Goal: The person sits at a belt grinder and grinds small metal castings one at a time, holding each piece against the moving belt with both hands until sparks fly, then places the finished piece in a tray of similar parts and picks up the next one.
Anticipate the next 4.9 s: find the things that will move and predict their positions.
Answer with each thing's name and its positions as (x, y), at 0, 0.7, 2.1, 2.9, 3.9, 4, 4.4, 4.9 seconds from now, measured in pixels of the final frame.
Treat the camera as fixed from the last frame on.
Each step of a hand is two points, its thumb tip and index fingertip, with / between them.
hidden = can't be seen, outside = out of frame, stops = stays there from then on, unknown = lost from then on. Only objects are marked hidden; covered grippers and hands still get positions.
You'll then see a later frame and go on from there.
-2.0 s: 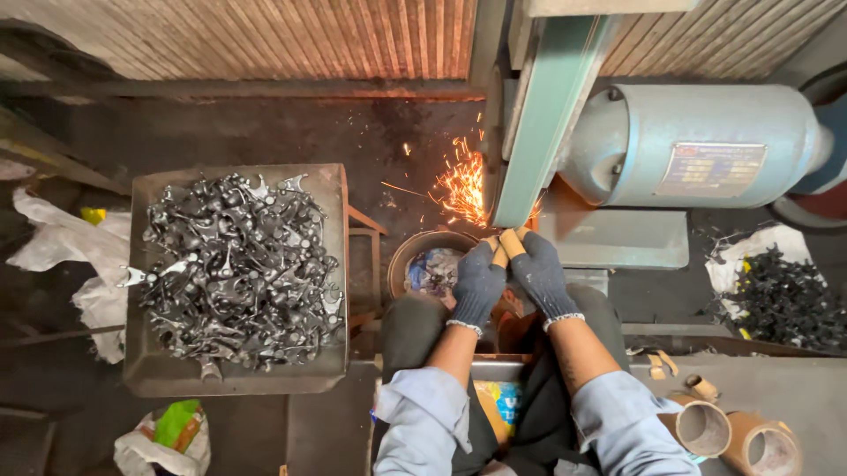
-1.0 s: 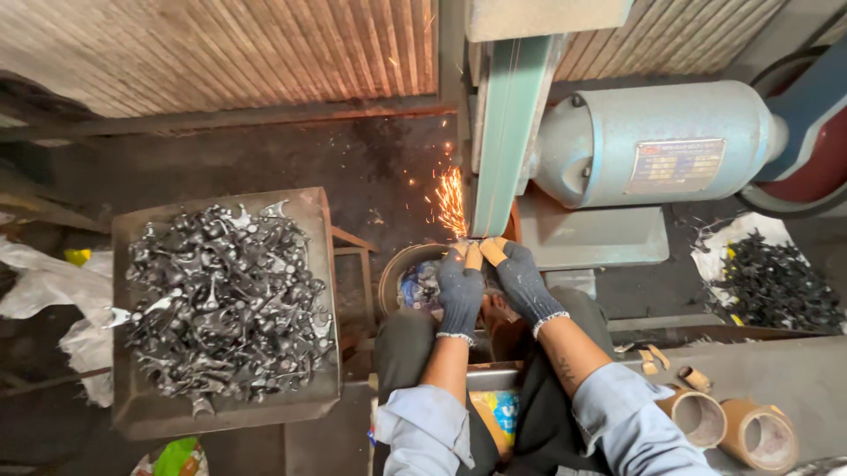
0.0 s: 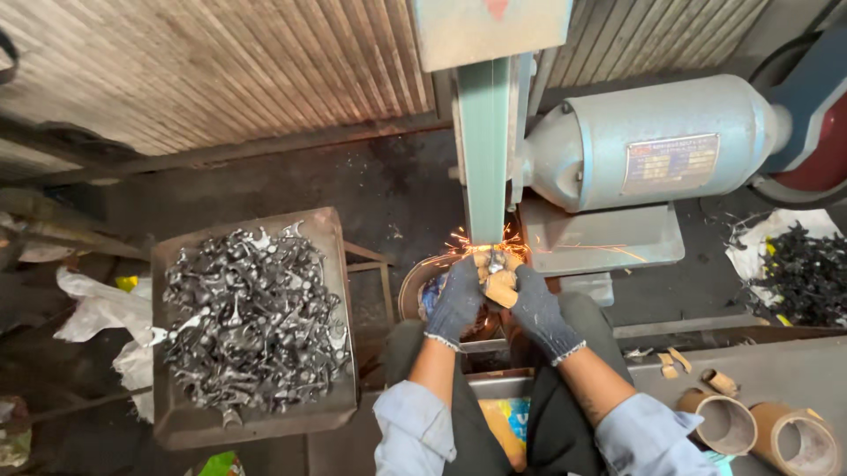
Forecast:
small forked metal casting: (495, 260) (502, 309) (487, 251) (526, 263) (497, 260) (486, 255) (477, 253) (502, 251)
left hand: (492, 260)/(505, 259) (526, 338)/(502, 288) (497, 276)/(504, 276) (513, 296)/(489, 261) (493, 274)/(503, 265) (486, 263)/(500, 255) (475, 261)/(475, 261) (506, 254)/(507, 250)
right hand: (486, 282)/(493, 259) (511, 311)/(489, 302) (485, 250)/(479, 261) (530, 270)/(524, 266) (503, 270)/(497, 259) (492, 257)/(488, 257) (483, 253)/(480, 264) (511, 250)/(503, 258)

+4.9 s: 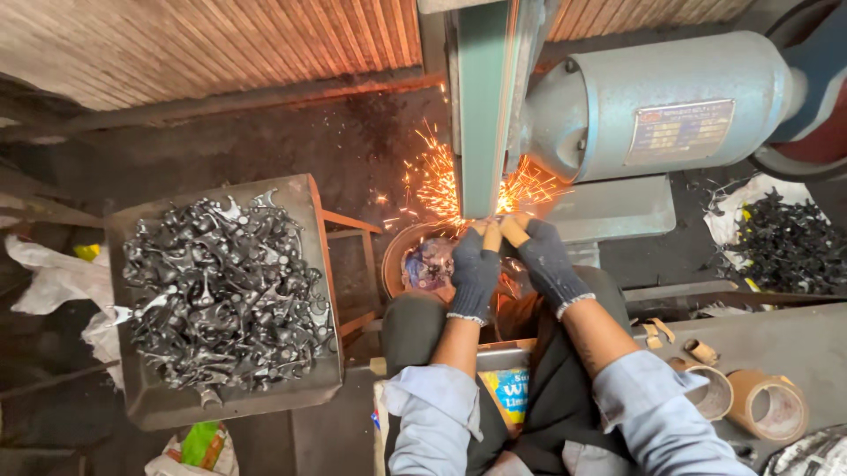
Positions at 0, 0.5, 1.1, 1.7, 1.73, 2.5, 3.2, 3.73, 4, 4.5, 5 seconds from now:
small forked metal casting: (492, 219) (514, 322) hidden hidden hidden hidden hidden hidden hidden hidden hidden
small forked metal casting: hidden hidden hidden (464, 291) (469, 290) (485, 217) (504, 242) (478, 216) (479, 219) (483, 225) (481, 219)
left hand: (496, 223)/(497, 219) (511, 329)/(508, 308) (325, 304)/(325, 305) (469, 312)/(459, 301) (472, 311)/(462, 303) (475, 221)/(483, 217) (503, 266)/(487, 240) (477, 238)/(477, 221) (481, 245)/(470, 243) (477, 234)/(488, 225) (476, 219)/(478, 214)
right hand: (503, 219)/(493, 227) (527, 331)/(525, 282) (445, 349)/(447, 308) (475, 303)/(467, 281) (480, 303)/(470, 281) (495, 227)/(489, 225) (501, 250)/(512, 218) (474, 219)/(475, 223) (483, 211)/(468, 218) (490, 225)/(482, 224) (481, 215)/(476, 230)

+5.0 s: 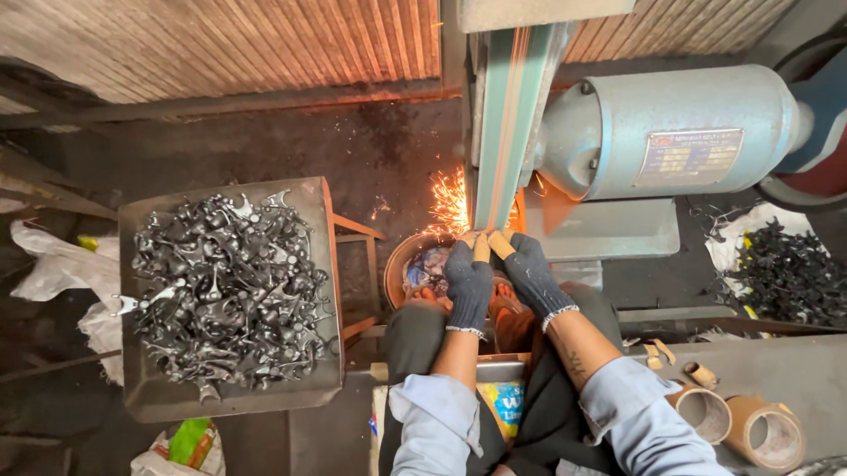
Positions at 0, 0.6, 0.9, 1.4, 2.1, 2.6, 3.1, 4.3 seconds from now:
small forked metal casting: (487, 231) (515, 244) (500, 276) (487, 241) (501, 260) (499, 263) (481, 235) hidden
left hand: (482, 231)/(485, 227) (504, 261)/(501, 256) (504, 299)/(502, 257) (496, 248)/(507, 240) (514, 285)/(517, 268) (504, 291)/(508, 255) (478, 263)/(480, 249) (315, 296)/(309, 281)
right hand: (488, 228)/(482, 243) (520, 257)/(512, 240) (508, 299)/(519, 270) (475, 264)/(475, 257) (495, 288)/(484, 259) (491, 279)/(493, 240) (480, 235)/(473, 228) (445, 336)/(441, 305)

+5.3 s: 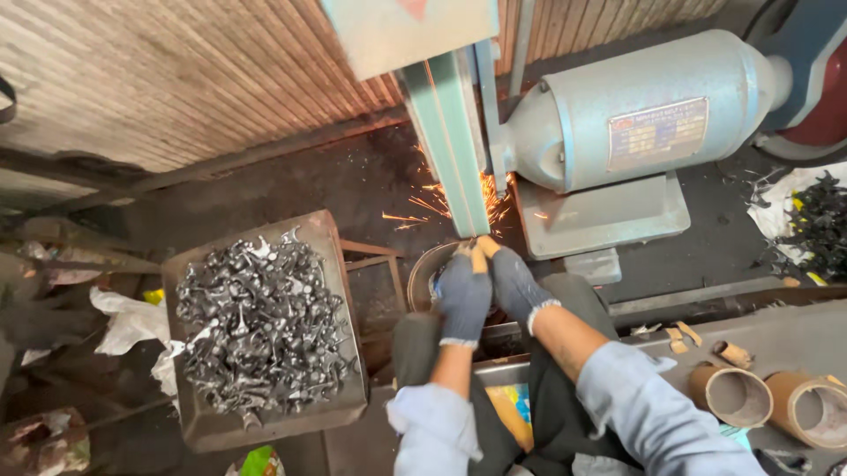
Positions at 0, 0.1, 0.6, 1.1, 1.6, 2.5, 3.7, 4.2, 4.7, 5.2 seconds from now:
small forked metal casting: (472, 242) (473, 246) (493, 235) (502, 256) (487, 237) (475, 237) (501, 254) (505, 275) (507, 290) (485, 247)
left hand: (475, 250)/(472, 248) (477, 258)/(484, 254) (491, 240)/(495, 234) (503, 277)/(499, 263) (499, 252)/(498, 241) (472, 241)/(471, 236) (504, 274)/(509, 255) (501, 300)/(494, 266) (523, 318)/(513, 276) (495, 247)/(502, 247)
right hand: (477, 231)/(457, 240) (483, 241)/(468, 250) (500, 235)/(494, 238) (503, 264)/(512, 236) (490, 238)/(492, 243) (476, 234)/(470, 243) (497, 286)/(488, 249) (492, 301)/(495, 255) (515, 307)/(498, 277) (479, 256)/(476, 257)

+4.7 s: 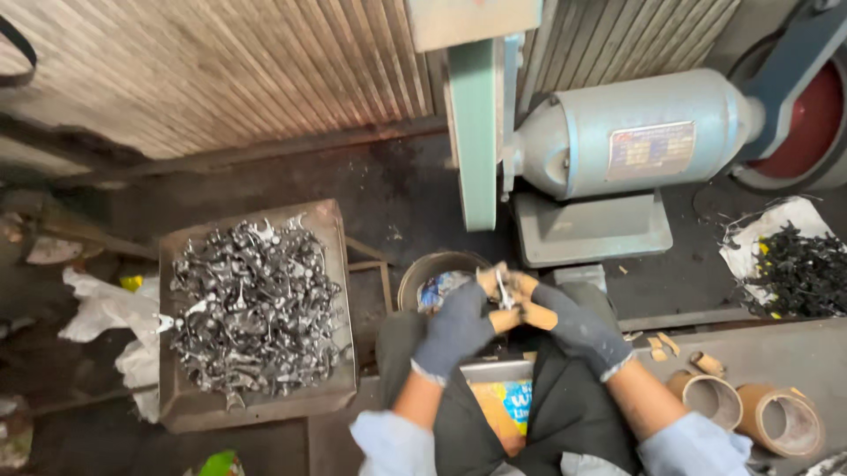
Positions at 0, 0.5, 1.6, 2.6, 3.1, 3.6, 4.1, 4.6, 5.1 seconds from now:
small forked metal casting: (504, 288) (484, 249) (507, 235) hidden hidden hidden hidden hidden hidden
small forked metal casting: hidden hidden hidden hidden (475, 295) (474, 246) (489, 240) (504, 269) (489, 238)
left hand: (517, 316)/(510, 276) (493, 251)/(500, 252) (515, 245)/(524, 249) (322, 283)/(316, 271) (479, 303)/(467, 304) (477, 256)/(478, 253) (488, 244)/(496, 244) (500, 287)/(494, 271) (490, 254)/(491, 236)
right hand: (511, 304)/(496, 277) (479, 256)/(475, 258) (522, 220)/(513, 224) (448, 359)/(447, 327) (488, 293)/(472, 298) (479, 237)/(464, 246) (496, 242)/(491, 243) (501, 273)/(513, 244) (484, 239)/(492, 241)

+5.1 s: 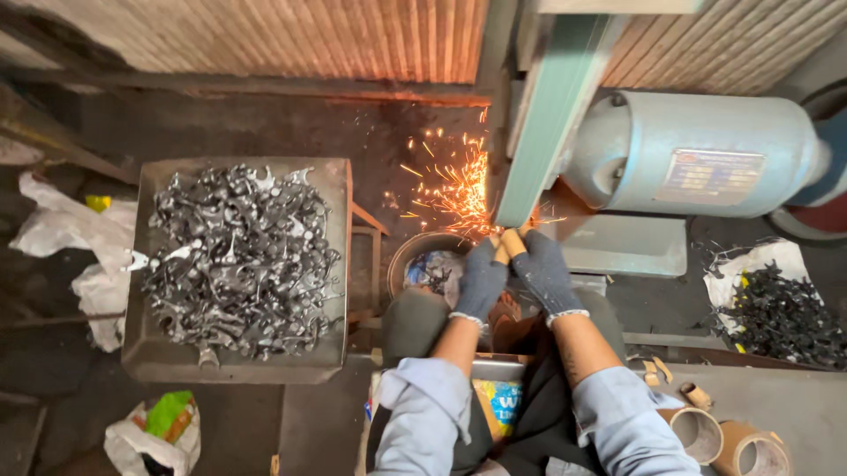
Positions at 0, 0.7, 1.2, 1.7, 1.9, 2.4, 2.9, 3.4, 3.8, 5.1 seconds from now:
small forked metal casting: (506, 230) (514, 239) (492, 231) (529, 239) (516, 274) (514, 305) (511, 253) (510, 277) (514, 302) (500, 234)
left hand: (503, 247)/(507, 228) (498, 249)/(515, 251) (486, 233)/(486, 227) (524, 246)/(522, 243) (505, 291)/(508, 265) (523, 326)/(507, 280) (520, 271)/(527, 263) (498, 285)/(500, 254) (526, 326)/(524, 283) (503, 261)/(505, 261)
right hand: (503, 231)/(507, 233) (504, 241)/(508, 237) (497, 230)/(484, 236) (538, 248)/(527, 237) (518, 288)/(528, 262) (501, 326)/(522, 294) (498, 287)/(499, 245) (495, 296)/(513, 249) (516, 300)/(499, 295) (499, 233)/(494, 237)

